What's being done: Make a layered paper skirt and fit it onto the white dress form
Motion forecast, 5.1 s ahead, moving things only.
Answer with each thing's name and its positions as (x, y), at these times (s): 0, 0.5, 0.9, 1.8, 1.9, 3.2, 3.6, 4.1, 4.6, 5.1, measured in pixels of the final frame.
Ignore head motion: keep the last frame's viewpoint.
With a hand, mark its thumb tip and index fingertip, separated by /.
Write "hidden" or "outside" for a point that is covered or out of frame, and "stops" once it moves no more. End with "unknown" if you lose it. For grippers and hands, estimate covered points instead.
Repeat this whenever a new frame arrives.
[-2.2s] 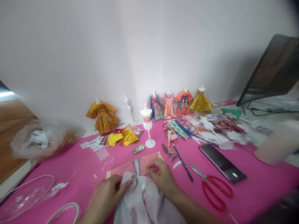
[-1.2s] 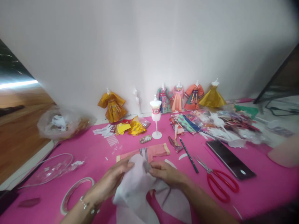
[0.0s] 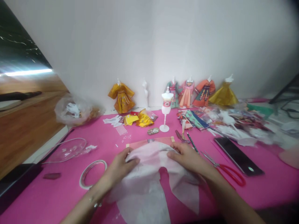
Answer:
layered pink skirt with floral panel and white lining: (150, 174) (154, 171) (155, 175) (158, 176) (158, 175) (164, 174) (168, 163) (163, 155) (165, 118) (165, 115)
left hand: (139, 158)/(136, 159) (157, 183)/(153, 186) (153, 186)/(153, 196) (149, 195)/(155, 193) (147, 194)/(154, 194) (164, 159)/(153, 160) (152, 160)/(152, 169) (161, 142)/(155, 144) (163, 110)/(156, 112) (164, 106)/(161, 105)
right hand: (169, 154)/(166, 154) (172, 170)/(175, 171) (178, 183)/(179, 189) (182, 182)/(179, 190) (183, 182)/(180, 188) (175, 153)/(174, 152) (184, 161)/(181, 163) (174, 139)/(178, 140) (172, 108)/(174, 111) (171, 106)/(171, 106)

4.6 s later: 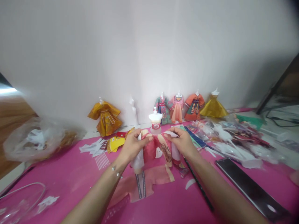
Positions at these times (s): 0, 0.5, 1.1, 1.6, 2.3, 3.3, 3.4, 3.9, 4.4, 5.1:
layered pink skirt with floral panel and white lining: (156, 148) (156, 142) (156, 141) (156, 141) (157, 139) (156, 142) (157, 142) (156, 141) (157, 143) outside
white dress form with pink bodice band: (156, 122) (156, 122) (156, 122) (156, 122) (157, 120) (156, 123) (157, 123) (155, 122) (154, 120) (157, 160)
left hand: (153, 138)/(144, 141) (153, 131)/(151, 128) (153, 129)/(150, 128) (153, 127)/(148, 129) (154, 122)/(150, 124) (158, 127)/(159, 120) (158, 127)/(159, 120) (154, 121)/(153, 119) (156, 130)/(148, 123) (165, 184)/(146, 150)
right hand: (163, 134)/(166, 136) (162, 129)/(163, 129) (162, 128)/(164, 128) (163, 127)/(164, 127) (161, 123)/(161, 125) (159, 127)/(154, 123) (159, 127)/(154, 124) (159, 125)/(159, 125) (159, 125)/(160, 127) (172, 191)/(172, 198)

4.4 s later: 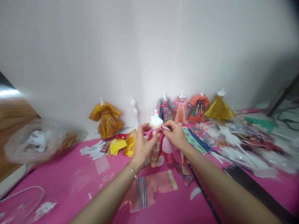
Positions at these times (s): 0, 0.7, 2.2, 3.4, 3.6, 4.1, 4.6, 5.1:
layered pink skirt with floral panel and white lining: (159, 148) outside hidden hidden hidden hidden hidden hidden
white dress form with pink bodice band: (156, 123) (160, 180) outside outside outside outside outside outside
left hand: (158, 134)/(150, 126) (169, 209)/(146, 161) outside/(139, 217) outside outside unknown
right hand: (161, 129)/(163, 130) (178, 217)/outside unknown

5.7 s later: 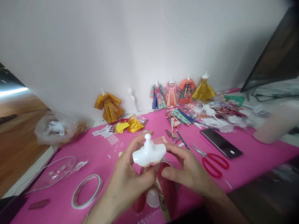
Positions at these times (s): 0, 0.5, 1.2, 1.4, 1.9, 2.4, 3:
layered pink skirt with floral panel and white lining: (160, 192) (161, 201) (160, 194) (163, 194) (162, 194) (163, 196) (164, 197)
left hand: (160, 160)/(153, 134) (161, 166)/(157, 159) (147, 160)/(145, 157) (158, 179)/(163, 169) (161, 181)/(164, 171) (159, 182)/(163, 171) (161, 197)/(164, 187)
right hand: (160, 171)/(156, 152) (162, 167)/(170, 169) (161, 164)/(166, 164) (160, 163)/(165, 164) (164, 164)/(158, 167) (164, 167)/(161, 171) (167, 170)/(162, 173)

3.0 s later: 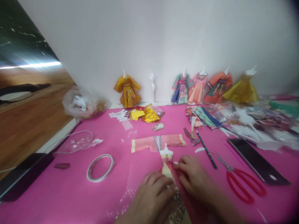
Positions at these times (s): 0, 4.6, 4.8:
layered pink skirt with floral panel and white lining: (178, 200) (172, 190) (172, 190)

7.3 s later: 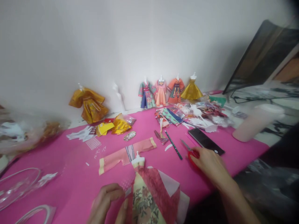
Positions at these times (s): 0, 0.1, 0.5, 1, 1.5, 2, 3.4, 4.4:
layered pink skirt with floral panel and white lining: (149, 198) (149, 198) (149, 198) (149, 198) (149, 198) (149, 198) (149, 209) (149, 209)
red-handled scissors: (192, 156) (193, 156) (191, 157) (192, 162) stops
right hand: (191, 154)/(192, 153) (191, 154)/(192, 155) (189, 156)/(192, 154) (188, 159)/(187, 158) (150, 209)/(150, 212) (151, 193)/(155, 199) (142, 167)/(151, 177) (144, 166)/(151, 177)

